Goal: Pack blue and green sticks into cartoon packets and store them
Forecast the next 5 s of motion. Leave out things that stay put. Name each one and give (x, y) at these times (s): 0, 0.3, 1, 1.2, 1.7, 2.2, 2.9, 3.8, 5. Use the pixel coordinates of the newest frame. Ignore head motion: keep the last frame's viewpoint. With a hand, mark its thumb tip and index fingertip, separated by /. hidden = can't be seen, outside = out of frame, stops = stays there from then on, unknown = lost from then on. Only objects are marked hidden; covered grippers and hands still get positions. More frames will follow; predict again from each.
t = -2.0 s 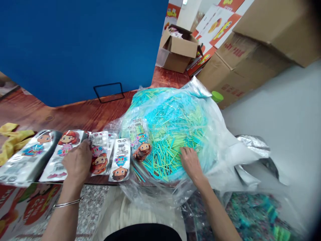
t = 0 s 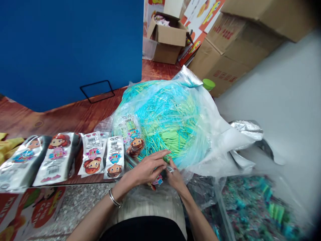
red-haired girl cartoon packet: (158, 179) (154, 163) (159, 168) (154, 166) (152, 171) (153, 171) (154, 166) (146, 173) (126, 136)
bunch of green sticks: (168, 159) (169, 159) (169, 160) (167, 163) (177, 148) (168, 144) (167, 147) hidden hidden
left hand: (166, 169)/(169, 173) (155, 151)/(158, 152) (162, 153)/(165, 156) (161, 152)/(161, 156) (166, 160)/(163, 155) (167, 160)/(166, 154) (161, 151)/(166, 150) (157, 154)/(163, 150) (87, 145)/(75, 140)
right hand: (164, 166)/(160, 158) (168, 162)/(163, 161) (167, 163)/(162, 161) (165, 166)/(160, 165) (176, 140)/(171, 143) (164, 135)/(166, 137) (165, 151)/(160, 144) (160, 161)/(153, 154) (129, 127)/(131, 122)

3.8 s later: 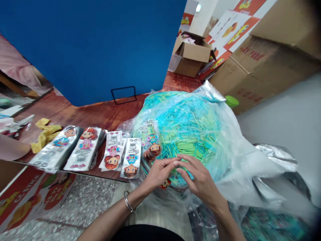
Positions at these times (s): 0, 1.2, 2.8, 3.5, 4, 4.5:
red-haired girl cartoon packet: (166, 179) (148, 140) (151, 138) stops
red-haired girl cartoon packet: (113, 151) (113, 152) (98, 145) (123, 156) (154, 182) (168, 187)
bunch of green sticks: hidden hidden (190, 150) (199, 151) (190, 167) (184, 173)
left hand: (178, 162)/(183, 160) (111, 141)/(102, 134) (85, 136)/(81, 131) (109, 143)/(109, 138) (162, 168)/(164, 174) (184, 179)/(188, 183)
right hand: (180, 170)/(174, 162) (151, 131)/(153, 126) (191, 158)/(188, 158) (198, 151)/(193, 152) (187, 168)/(182, 167) (180, 178)/(177, 167)

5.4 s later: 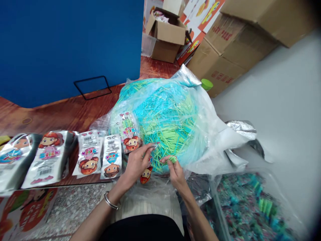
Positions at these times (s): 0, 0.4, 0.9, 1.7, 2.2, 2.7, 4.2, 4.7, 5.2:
red-haired girl cartoon packet: (148, 166) (155, 163) (154, 164) (152, 161) (153, 163) (157, 165) (156, 169) (157, 167) (156, 164)
bunch of green sticks: (173, 159) (168, 160) (167, 162) (171, 163) (175, 164) (194, 148) (172, 141) (176, 142) (176, 144)
left hand: (153, 150)/(155, 147) (157, 150)/(161, 150) (157, 148)/(160, 151) (157, 148)/(160, 148) (160, 152)/(158, 151) (166, 156)/(165, 148) (168, 158)/(169, 148) (167, 156)/(166, 146) (164, 153)/(162, 143)
right hand: (169, 161)/(163, 160) (166, 161)/(161, 159) (166, 164)/(161, 160) (170, 164)/(164, 160) (172, 164)/(167, 161) (194, 144)/(189, 143) (170, 135)/(169, 135) (174, 137)/(170, 139) (174, 140)/(168, 141)

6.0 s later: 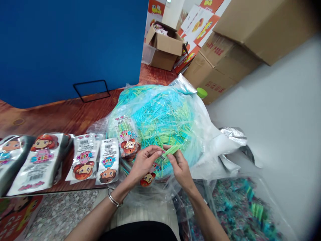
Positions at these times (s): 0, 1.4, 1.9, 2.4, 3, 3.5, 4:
red-haired girl cartoon packet: (152, 170) (149, 168) (131, 171) (126, 149) (127, 141) hidden hidden
left hand: (163, 152)/(163, 153) (154, 155)/(156, 157) (129, 152)/(132, 152) (111, 138)/(112, 133) (124, 139)/(117, 129) (119, 139)/(117, 129) (117, 140)/(111, 128)
right hand: (171, 154)/(168, 144) (164, 164)/(160, 155) (139, 161)/(129, 161) (128, 135)/(128, 145) (142, 130)/(140, 129) (122, 136)/(129, 136) (120, 138)/(126, 131)

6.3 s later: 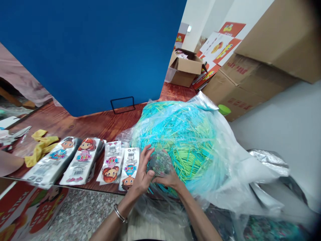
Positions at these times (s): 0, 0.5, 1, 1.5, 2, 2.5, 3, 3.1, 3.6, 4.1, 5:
stack of filled cartoon packets: (160, 163) (154, 166) (157, 165) (159, 164) (170, 156) (246, 195) outside outside outside outside outside
left hand: (152, 171)/(155, 150) (146, 180)/(146, 147) (148, 183)/(152, 151) (146, 173)/(152, 149) (158, 160)/(154, 142) (225, 202)/(211, 168) outside/(272, 239) outside/(280, 236) outside outside outside
right hand: (152, 181)/(162, 151) (151, 182)/(155, 155) (152, 186)/(165, 153) (150, 180)/(159, 156) (167, 154)/(168, 149) (225, 190)/(229, 180) outside outside outside outside outside

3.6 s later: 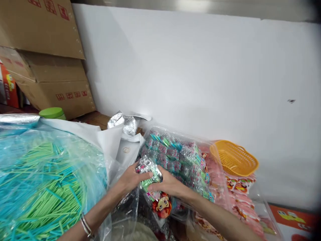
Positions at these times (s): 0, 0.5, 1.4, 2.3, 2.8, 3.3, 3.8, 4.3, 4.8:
stack of filled cartoon packets: (153, 185) (150, 173) (164, 134) (159, 132) (157, 131) (157, 131) (157, 131) (155, 131) (139, 143)
left hand: (153, 173)/(151, 167) (146, 161)/(144, 159) (159, 126)/(157, 127) unknown
right hand: (149, 190)/(148, 170) (156, 180)/(152, 169) (168, 134)/(168, 132) (163, 137)/(163, 132) (161, 137)/(161, 132) (161, 137)/(161, 131) (160, 141)/(163, 132) (160, 141)/(163, 132) unknown

